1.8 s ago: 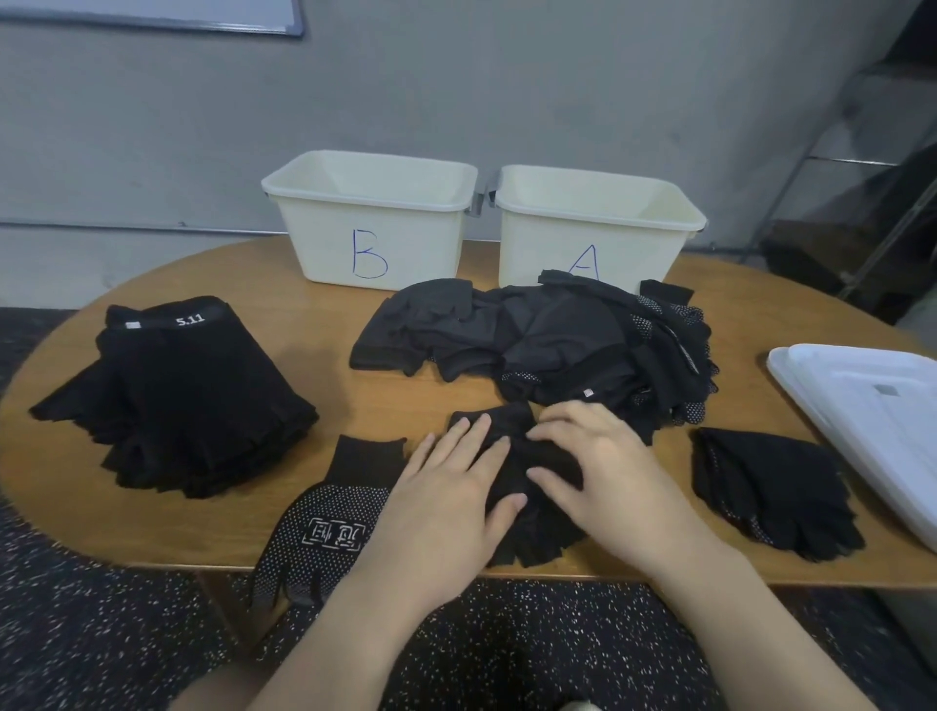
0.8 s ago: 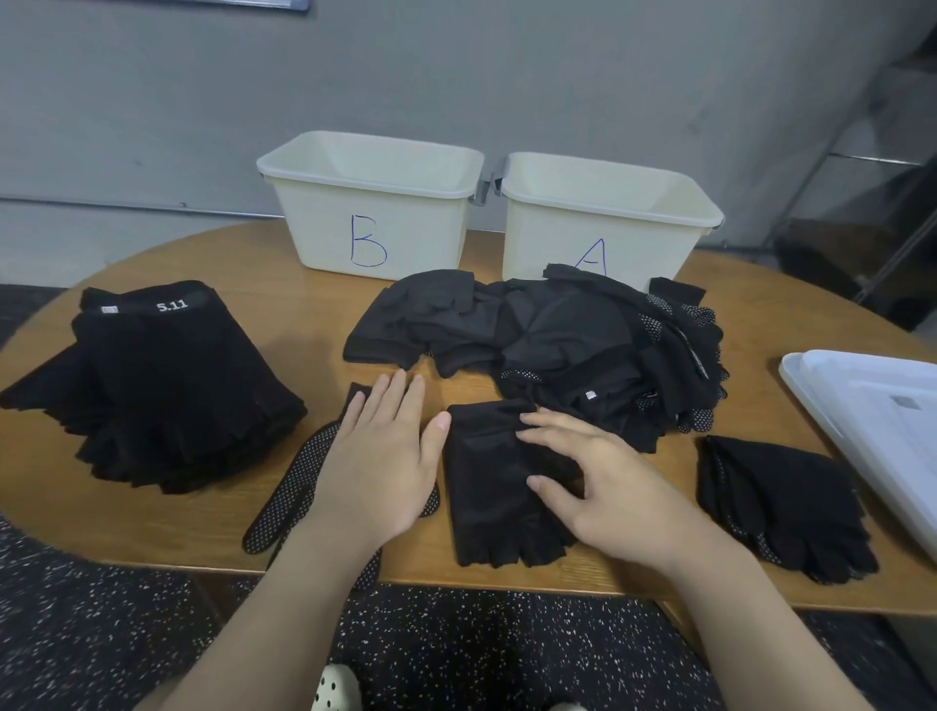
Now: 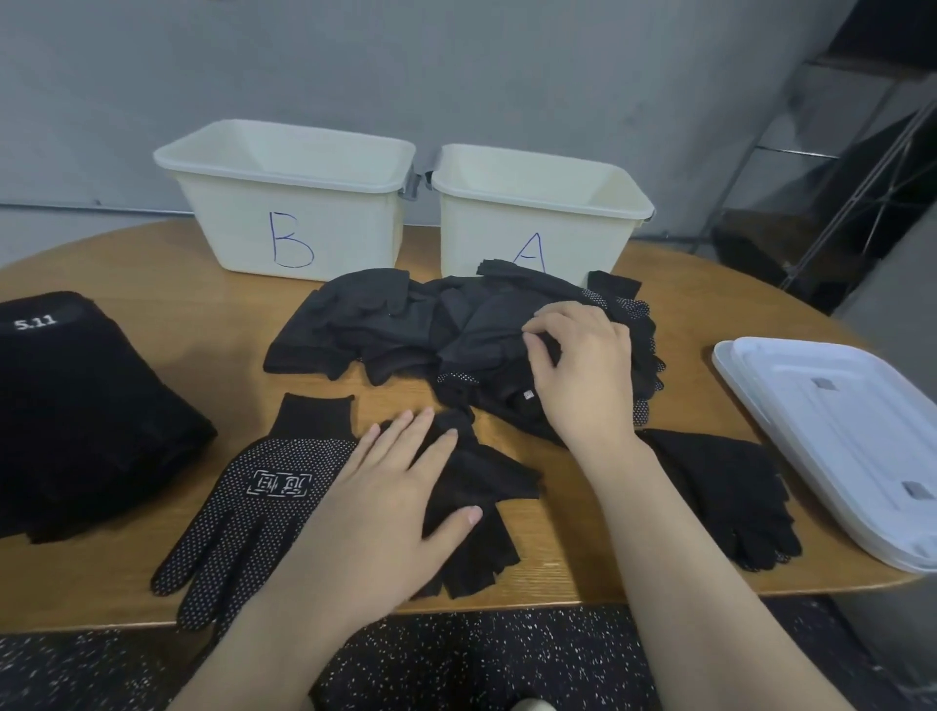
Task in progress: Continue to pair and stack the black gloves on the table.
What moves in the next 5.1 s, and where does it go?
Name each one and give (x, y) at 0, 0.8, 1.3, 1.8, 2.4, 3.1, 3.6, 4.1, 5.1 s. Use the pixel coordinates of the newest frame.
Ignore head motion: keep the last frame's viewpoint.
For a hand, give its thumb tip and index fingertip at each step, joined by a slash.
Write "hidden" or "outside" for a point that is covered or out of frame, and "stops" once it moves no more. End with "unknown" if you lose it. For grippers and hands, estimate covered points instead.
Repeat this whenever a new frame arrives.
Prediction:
black fingerless 5.11 glove: (505, 337) (551, 296) (544, 325) (604, 319) (512, 433) (436, 479) (568, 418) (584, 422) (387, 497)
left hand: (475, 504)/(461, 408) (489, 453)/(470, 369) (562, 421)/(539, 374) (561, 420)/(547, 369) (465, 502)/(442, 372) (406, 402)/(418, 411) (349, 390)/(365, 410) (349, 393)/(365, 411) (356, 409)/(364, 361)
right hand: (534, 334)/(526, 334) (589, 260)/(578, 262) (586, 319)/(576, 325) (643, 288)/(628, 297) (549, 374)/(548, 390) (487, 410)/(462, 416) (621, 338)/(573, 322) (636, 332)/(583, 324) (548, 374)/(539, 348)

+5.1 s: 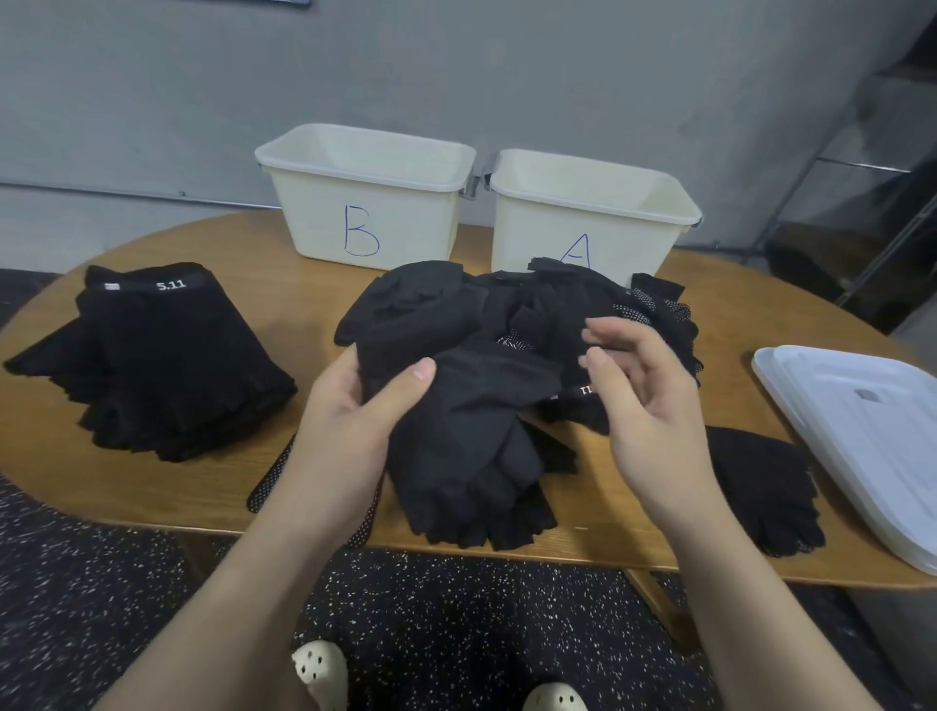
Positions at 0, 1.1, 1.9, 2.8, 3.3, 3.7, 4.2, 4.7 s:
black fingerless 5.11 glove: (454, 432) (479, 454) (494, 495) stops
black dotted anti-slip glove: hidden (646, 357) (646, 357) (647, 346) (650, 338) (521, 402) (491, 413) (428, 402)
left hand: (426, 368)/(433, 331) (451, 423)/(438, 406) (507, 469)/(491, 403) (533, 416)/(511, 381) (534, 395)/(522, 353) (460, 333)/(475, 321) (489, 421)/(496, 399) (439, 385)/(427, 390)
right hand: (590, 355)/(583, 332) (524, 426)/(525, 433) (588, 355)/(619, 306) (633, 364)/(666, 351) (667, 332)/(660, 316) (533, 375)/(524, 380) (517, 388)/(490, 368) (492, 390)/(483, 360)

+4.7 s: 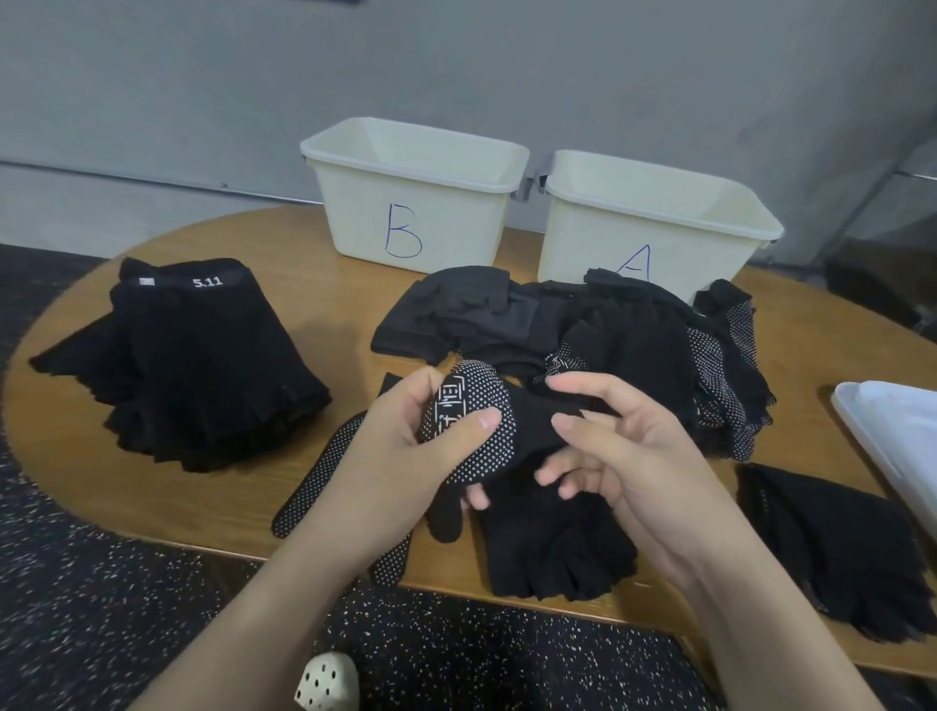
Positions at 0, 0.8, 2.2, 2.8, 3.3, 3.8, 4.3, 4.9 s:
black dotted anti-slip glove: (480, 432) (518, 457) (536, 390) (406, 454) (408, 432) (341, 455) (340, 477) (365, 471)
left hand: (493, 412)/(477, 416) (513, 454)/(527, 384) (420, 448)/(408, 371) (353, 400)/(399, 385) (299, 430)/(335, 424) (380, 437)/(372, 373) (315, 421)/(350, 405) (313, 438)/(311, 437)
right hand: (552, 421)/(541, 385) (534, 368)/(543, 376) (571, 329)/(555, 330) (457, 382)/(456, 349) (446, 342)/(458, 386) (379, 386)/(368, 399) (381, 411)/(377, 431) (415, 396)/(420, 404)

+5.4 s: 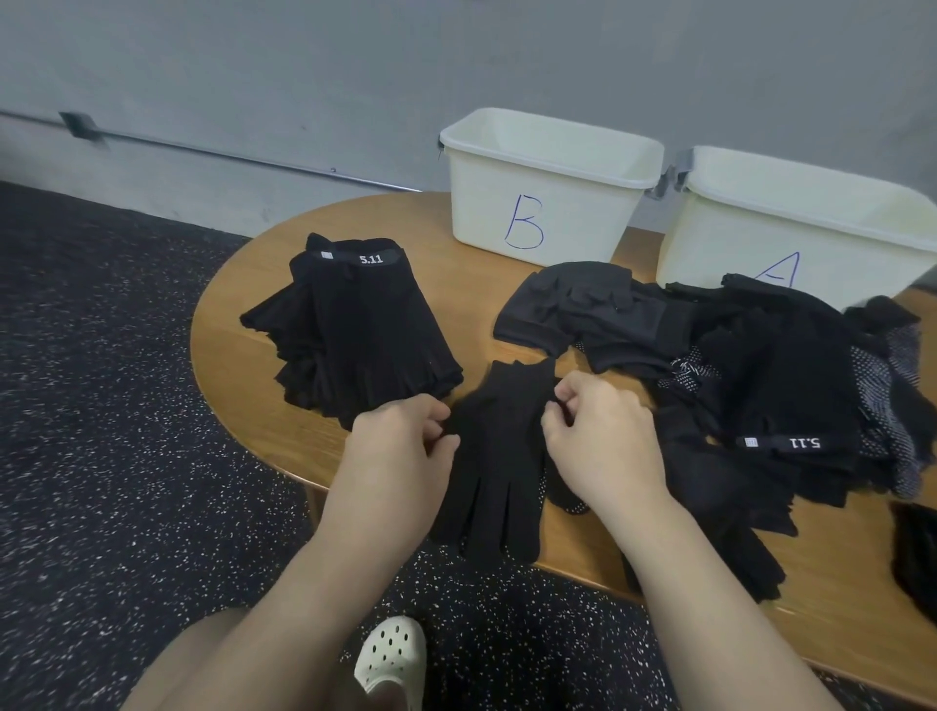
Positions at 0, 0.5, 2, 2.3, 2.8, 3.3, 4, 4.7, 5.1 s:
black dotted anti-slip glove: hidden hidden hidden hidden hidden (536, 426) (492, 452) (512, 453) (550, 438)
black dotted anti-slip glove: (501, 457) (504, 457) (535, 445) (535, 445) (569, 431) (545, 418) (491, 446) (512, 447) (553, 431)
left hand: (453, 428)/(448, 403) (447, 425)/(446, 432) (545, 474)/(523, 401) (550, 492)/(529, 405) (573, 458)/(556, 380) (551, 472)/(504, 379) (518, 489)/(440, 382) (507, 464)/(487, 390) (532, 409)/(501, 370)
right hand: (555, 398)/(554, 393) (564, 401)/(565, 401) (541, 377)/(546, 350) (523, 385)/(545, 360) (558, 372)/(563, 353) (552, 378)/(546, 364) (493, 482)/(485, 462) (517, 445)/(531, 428) (564, 415)/(580, 413)

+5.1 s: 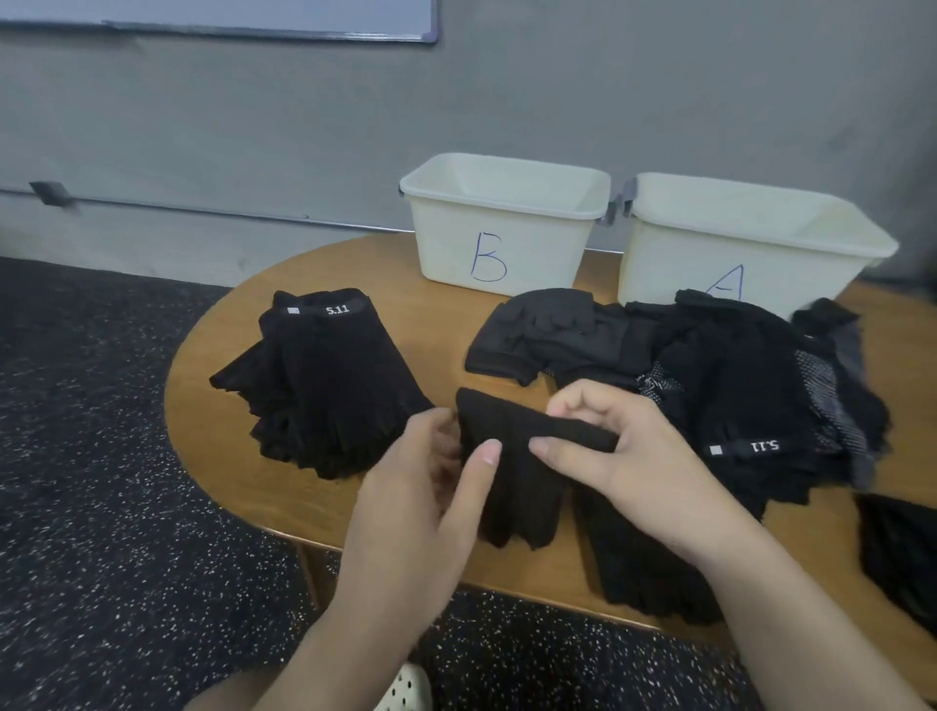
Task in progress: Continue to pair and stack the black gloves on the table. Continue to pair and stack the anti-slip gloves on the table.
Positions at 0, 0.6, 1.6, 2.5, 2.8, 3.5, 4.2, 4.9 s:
black dotted anti-slip glove: (518, 469) (797, 541) outside hidden hidden hidden hidden hidden
black dotted anti-slip glove: (518, 463) (792, 530) outside outside outside stops
black dotted anti-slip glove: hidden hidden hidden (537, 330) (537, 330) (537, 330) (531, 329) (625, 234)
left hand: (496, 444)/(468, 406) (767, 495)/(766, 471) outside outside outside (576, 416)/(578, 370) (533, 386)/(516, 345) (558, 355)/(533, 316)
right hand: (531, 445)/(546, 442) (818, 495)/(807, 469) outside outside outside (629, 391)/(620, 354) (547, 302)/(556, 304) (655, 171)/(653, 205)

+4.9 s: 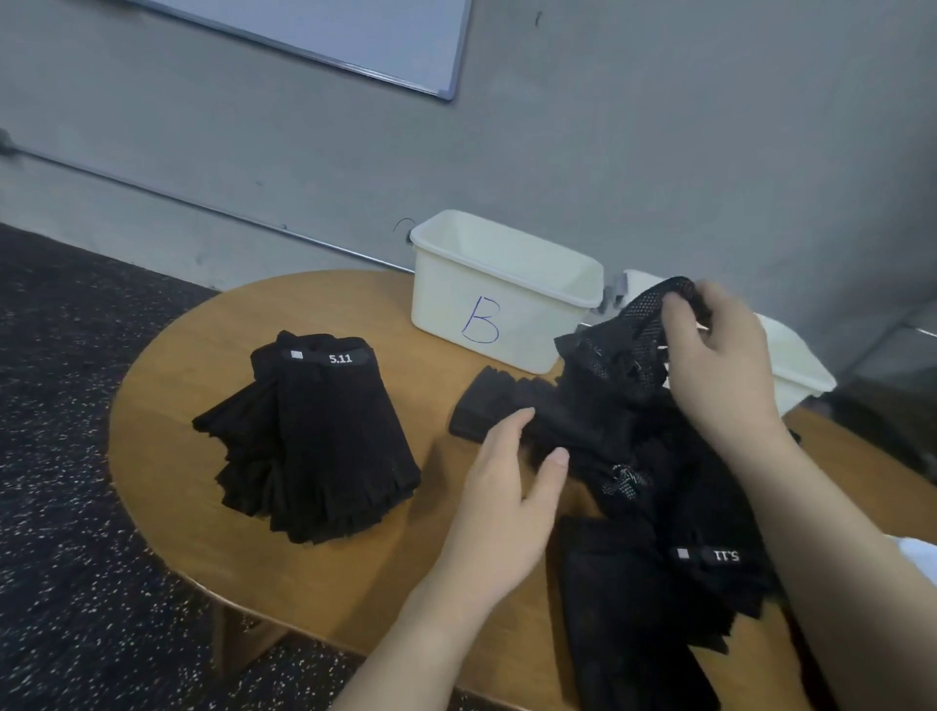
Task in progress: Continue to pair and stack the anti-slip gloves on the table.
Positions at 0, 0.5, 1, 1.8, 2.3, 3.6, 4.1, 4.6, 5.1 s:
black dotted anti-slip glove: (632, 340) (621, 512) (649, 512) (569, 569) (589, 553) (483, 608) (492, 591) (495, 563) (503, 555)
left hand: (560, 446)/(536, 399) (598, 497)/(615, 496) (583, 492)/(597, 465) (560, 538)/(573, 529) (560, 530)/(570, 519) (463, 561)/(453, 522) (509, 582)/(490, 494) (499, 550)/(479, 467) (523, 562)/(506, 476)
right hand: (672, 294)/(663, 321) (678, 470)/(634, 482) (700, 465)/(658, 435) (608, 583)/(600, 529) (610, 498)/(601, 510) (530, 513)/(543, 533) (530, 513)/(531, 501) (520, 592)/(509, 564) (543, 580)/(528, 566)

